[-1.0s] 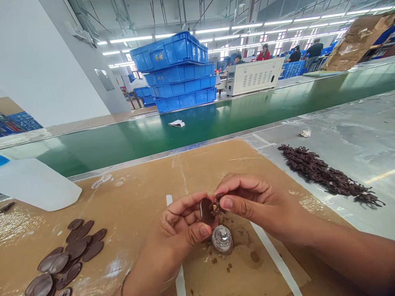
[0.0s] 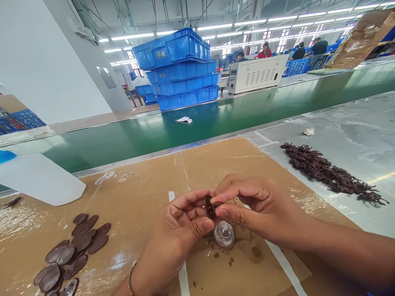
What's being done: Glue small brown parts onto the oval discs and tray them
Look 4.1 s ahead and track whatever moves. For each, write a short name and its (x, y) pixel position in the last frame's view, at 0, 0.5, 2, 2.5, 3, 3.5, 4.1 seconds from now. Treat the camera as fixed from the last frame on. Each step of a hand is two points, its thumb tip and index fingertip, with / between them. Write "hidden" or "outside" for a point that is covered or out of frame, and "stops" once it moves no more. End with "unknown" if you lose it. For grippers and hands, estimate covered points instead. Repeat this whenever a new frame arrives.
brown oval disc: (209, 207) (212, 211) (210, 217) stops
left hand: (217, 221)/(211, 194) (217, 219)/(212, 195) (215, 214)/(209, 209) stops
right hand: (219, 214)/(214, 209) (217, 212)/(215, 210) (221, 226)/(225, 222) (221, 224)/(224, 219) (220, 224)/(223, 220) stops

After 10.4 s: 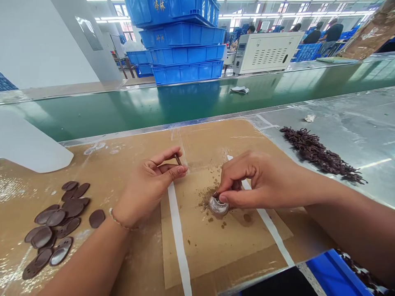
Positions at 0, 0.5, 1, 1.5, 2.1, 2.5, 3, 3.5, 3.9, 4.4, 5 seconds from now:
brown oval disc: (178, 160) (178, 159) (178, 160) (177, 158) (184, 160) (183, 161) (186, 159) (199, 167) (182, 155) (185, 158) (196, 165)
small brown branched part: (216, 196) (216, 196) (216, 196) (218, 187) (223, 164) (219, 162) (218, 156) (216, 160) (208, 160) (210, 161) (208, 154)
left hand: (188, 166)/(182, 149) (189, 166)/(182, 148) (189, 165)/(182, 147) (187, 164)/(181, 147) (193, 167)/(184, 148) (191, 168)/(183, 150) (195, 166)/(186, 148) (204, 174)/(198, 153) (189, 163)/(183, 146) (191, 166)/(185, 149) (199, 175)/(197, 152)
right hand: (226, 199)/(222, 205) (224, 200)/(223, 206) (225, 200)/(221, 205) (222, 190)/(224, 195) (222, 160)/(223, 165) (220, 160)/(219, 164) (218, 157)/(217, 162) (216, 155)/(213, 159) (210, 159)/(208, 164) (213, 161)/(214, 165) (211, 151)/(209, 156)

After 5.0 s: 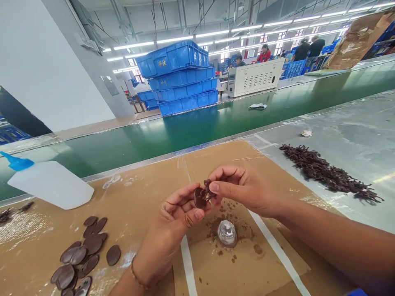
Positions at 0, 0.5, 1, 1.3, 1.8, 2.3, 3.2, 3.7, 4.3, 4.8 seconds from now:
brown oval disc: (200, 198) (202, 199) (202, 201) (202, 202) (201, 208) (201, 212) stops
small brown branched part: (208, 191) (205, 195) (205, 200) (204, 202) (202, 204) (202, 207) stops
left hand: (203, 209)/(200, 185) (205, 211)/(202, 187) (206, 211)/(201, 188) (206, 212)/(201, 191) (205, 209)/(200, 200) (206, 208)/(197, 205) (209, 212)/(197, 193) stops
right hand: (210, 190)/(209, 191) (210, 194)/(210, 193) (210, 205)/(211, 201) (208, 207)/(210, 203) (207, 206)/(214, 209) (207, 207)/(215, 210) (208, 211)/(218, 213) stops

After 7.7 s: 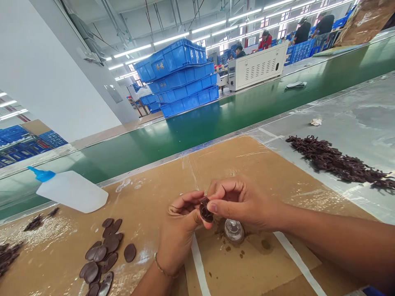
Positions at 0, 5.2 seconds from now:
right hand: (209, 206)/(219, 211) (329, 165)/(316, 166)

